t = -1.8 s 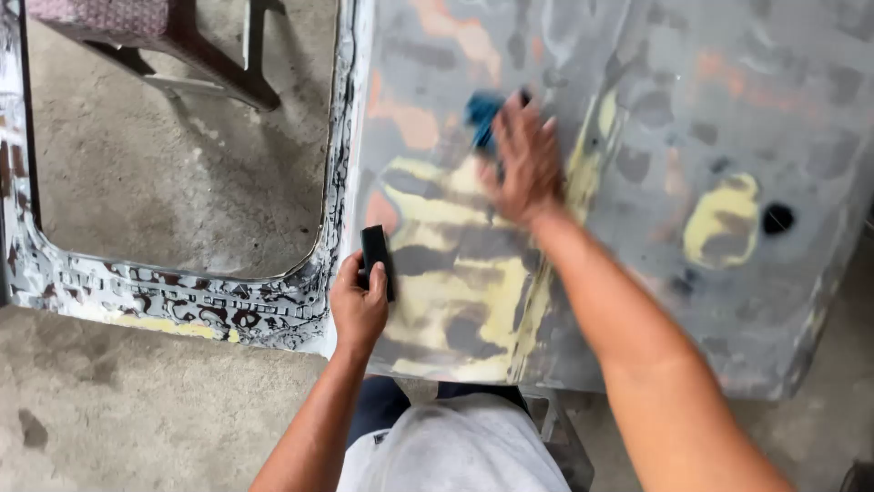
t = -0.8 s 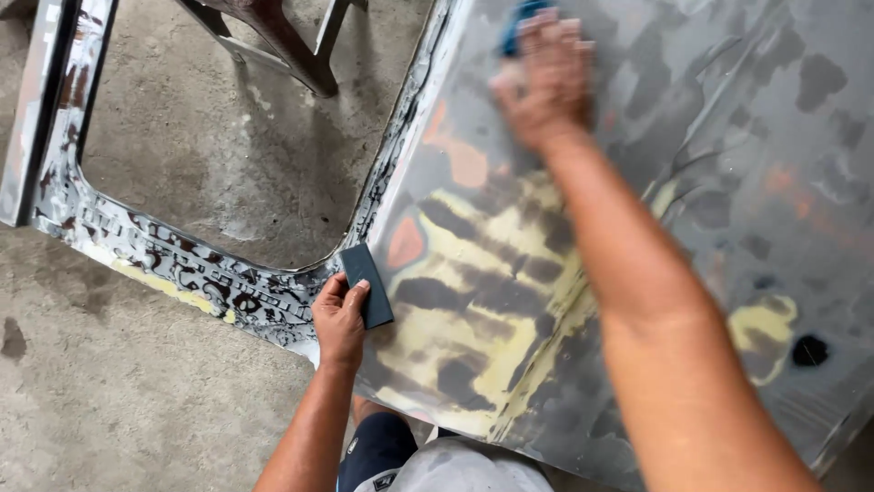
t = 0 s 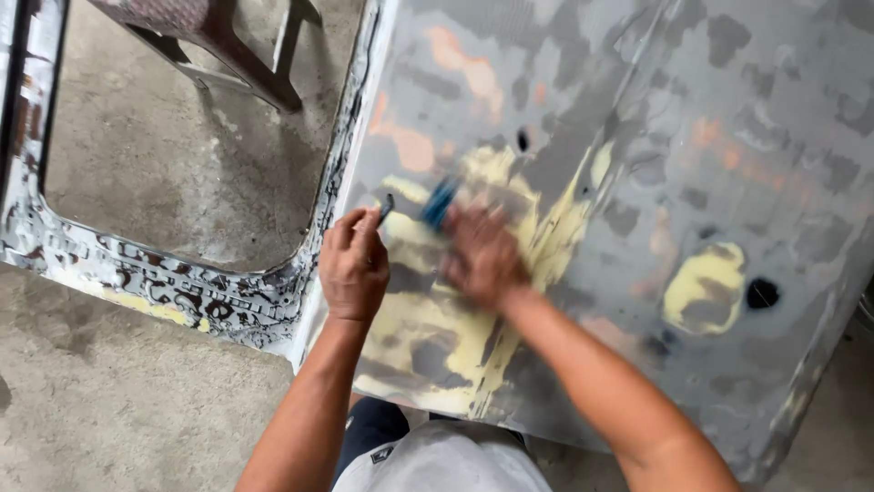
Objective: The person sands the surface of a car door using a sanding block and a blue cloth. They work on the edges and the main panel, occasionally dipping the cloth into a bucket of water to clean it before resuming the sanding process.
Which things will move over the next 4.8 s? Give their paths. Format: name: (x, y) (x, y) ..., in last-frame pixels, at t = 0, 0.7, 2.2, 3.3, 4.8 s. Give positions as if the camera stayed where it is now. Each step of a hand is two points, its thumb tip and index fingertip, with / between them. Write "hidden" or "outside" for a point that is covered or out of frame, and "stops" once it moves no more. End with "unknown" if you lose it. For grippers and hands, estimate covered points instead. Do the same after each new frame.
dark sanding block: (385, 209) (380, 262) (312, 266) (347, 145) (384, 52)
blue cloth: (441, 205) (417, 219) (410, 168) (410, 121) (416, 120)
left hand: (370, 230)/(370, 206) (363, 292)/(369, 259) (314, 290)/(305, 266) (351, 180)/(343, 154) (387, 79)/(379, 47)
right hand: (444, 259)/(450, 210) (429, 255)/(428, 210) (386, 194)/(425, 155) (385, 151)/(416, 109) (386, 152)/(414, 109)

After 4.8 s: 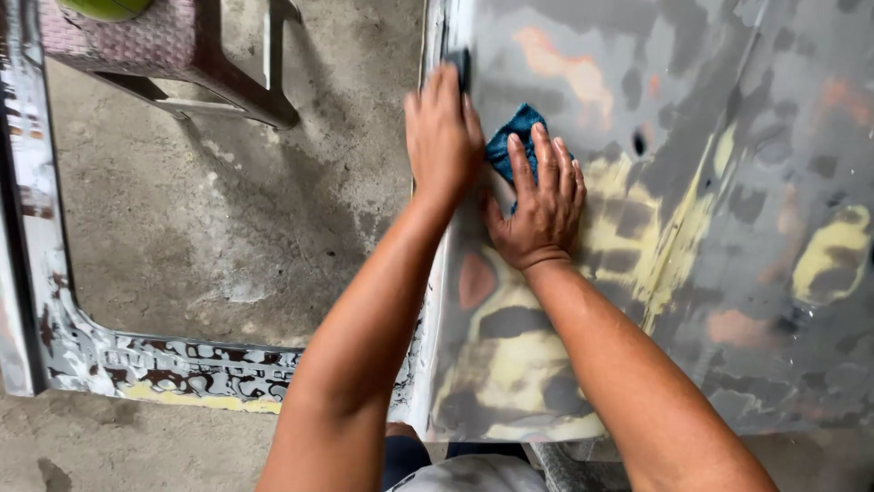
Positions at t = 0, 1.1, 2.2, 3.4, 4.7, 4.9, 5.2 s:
dark sanding block: (457, 68) (425, 362) (418, 423) (425, 375) (429, 338) (418, 425) (431, 320)
blue cloth: (516, 146) (511, 149) (479, 312) stops
left hand: (464, 100)/(449, 62) (430, 397)/(420, 363) (423, 455)/(412, 426) (431, 400)/(419, 373) (437, 368)/(423, 339) (423, 451)/(413, 425) (437, 350)/(425, 323)
right hand: (484, 189)/(512, 134) (484, 190)/(514, 135) (463, 355)/(477, 308) stops

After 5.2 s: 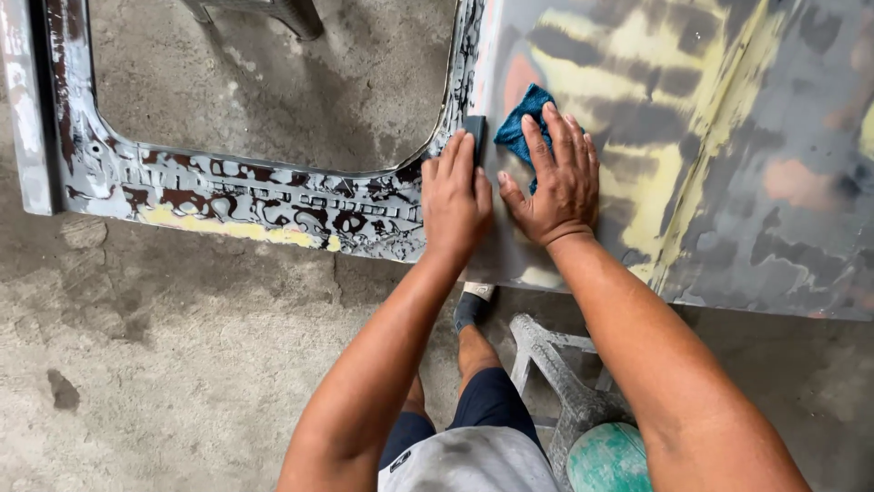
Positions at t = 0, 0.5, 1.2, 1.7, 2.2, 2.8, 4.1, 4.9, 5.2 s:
dark sanding block: (474, 134) (474, 136) (476, 138) (475, 118) (472, 142) (479, 132) (444, 174) (440, 209) (426, 223)
blue cloth: (524, 124) (524, 122) (526, 124) (526, 120) (523, 125) (528, 124) (524, 129) (476, 84) (440, 120)
left hand: (478, 172)/(467, 136) (475, 172)/(466, 133) (478, 177)/(468, 137) (477, 163)/(467, 124) (475, 184)/(465, 145) (464, 183)/(466, 139) (440, 212)/(439, 176) (432, 249)/(433, 214) (424, 265)/(422, 228)
right hand: (504, 177)/(527, 119) (504, 174)/(528, 116) (523, 174)/(531, 115) (520, 173)/(530, 115) (520, 176)/(529, 118) (523, 173)/(530, 116) (520, 176)/(529, 118) (456, 96)/(466, 74) (439, 154)/(437, 121)

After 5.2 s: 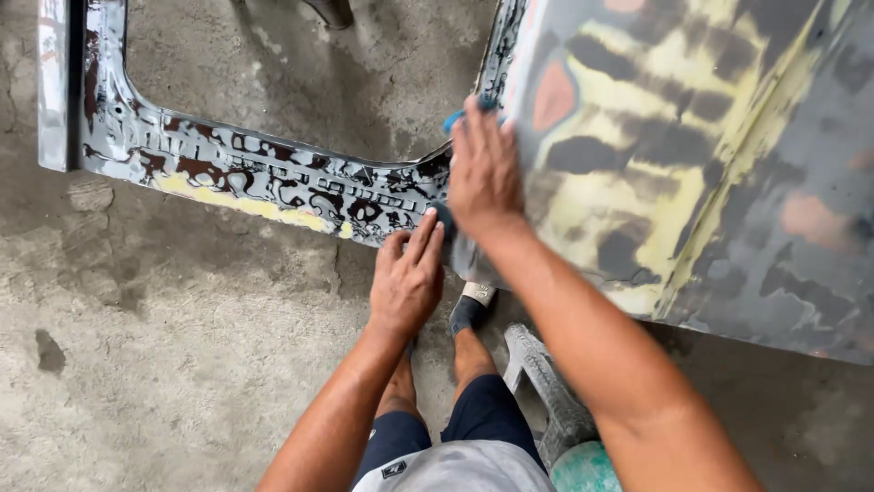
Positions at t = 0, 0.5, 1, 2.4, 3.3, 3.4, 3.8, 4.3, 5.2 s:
dark sanding block: (441, 219) (467, 166) (483, 136) (371, 210) (417, 225) (447, 238) (374, 214) (431, 246) (313, 213)
blue cloth: (467, 118) (583, 91) (580, 88) (579, 89) (577, 85) (576, 86) (578, 85) (580, 85) (315, 149)
left hand: (434, 260)/(437, 224) (454, 204)/(461, 164) (471, 177)/(479, 138) (368, 245)/(370, 215) (425, 269)/(422, 231) (427, 270)/(432, 234) (387, 253)/(389, 219) (409, 280)/(413, 248) (314, 253)/(313, 223)
right hand: (462, 151)/(463, 119) (541, 144)/(571, 96) (535, 143)/(573, 94) (534, 138)/(570, 91) (534, 142)/(569, 96) (533, 141)/(567, 93) (535, 145)/(572, 98) (536, 141)/(574, 91) (324, 184)/(311, 160)

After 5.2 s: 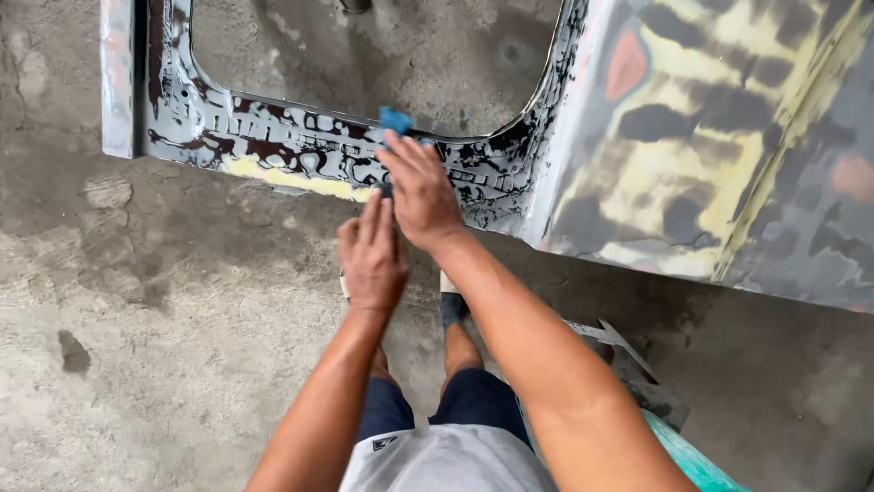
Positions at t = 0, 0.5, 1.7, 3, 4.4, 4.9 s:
dark sanding block: (385, 193) (398, 154) (474, 151) (492, 174) (518, 168) (468, 154)
blue cloth: (397, 127) (635, 91) (615, 57) stops
left hand: (387, 232)/(386, 203) (417, 193)/(400, 161) (473, 201)/(476, 162) (470, 207)/(472, 173) (495, 199)/(497, 164) (465, 195)/(465, 163)
right hand: (405, 162)/(393, 138) (601, 131)/(626, 100) (555, 119)/(600, 67) stops

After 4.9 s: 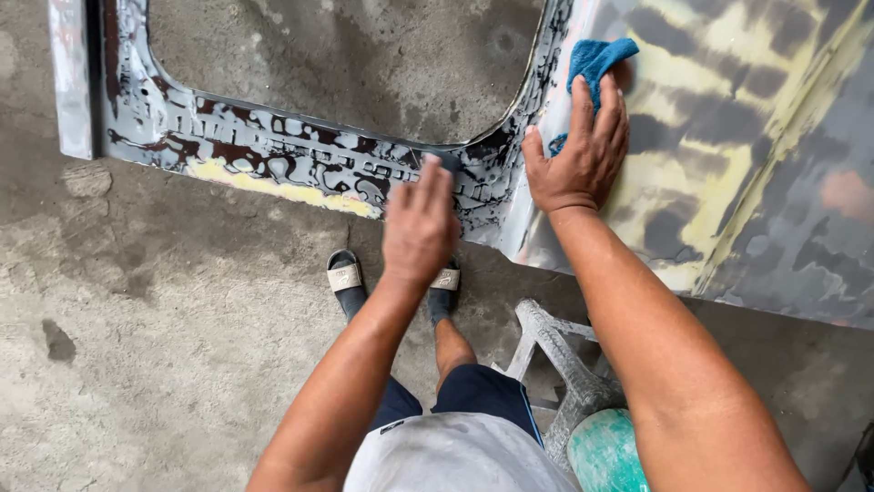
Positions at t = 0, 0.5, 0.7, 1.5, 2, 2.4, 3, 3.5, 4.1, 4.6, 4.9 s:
dark sanding block: (442, 164) (432, 158) (450, 154) (428, 168) (363, 168) (270, 178) (236, 163) (305, 134) (337, 155) (320, 143) (314, 148)
blue cloth: (595, 68) (595, 69) (594, 70) (596, 67) (586, 68) (427, 137) (371, 155) (543, 110) (534, 115) stops
left hand: (440, 206)/(439, 174) (435, 202)/(434, 167) (461, 200)/(462, 161) (420, 211)/(419, 175) (369, 211)/(358, 174) (280, 215)/(265, 180) (240, 204)/(223, 164) (321, 177)/(312, 142) (336, 193)/(321, 159) (335, 189)/(323, 150) (338, 190)/(324, 146)
right hand: (533, 130)/(581, 78) (532, 131)/(580, 78) (532, 132)/(580, 78) (533, 130)/(581, 76) (560, 124)/(574, 84) (415, 175)/(412, 149) (396, 177)/(379, 168) (511, 151)/(548, 110) (504, 159)/(529, 123) stops

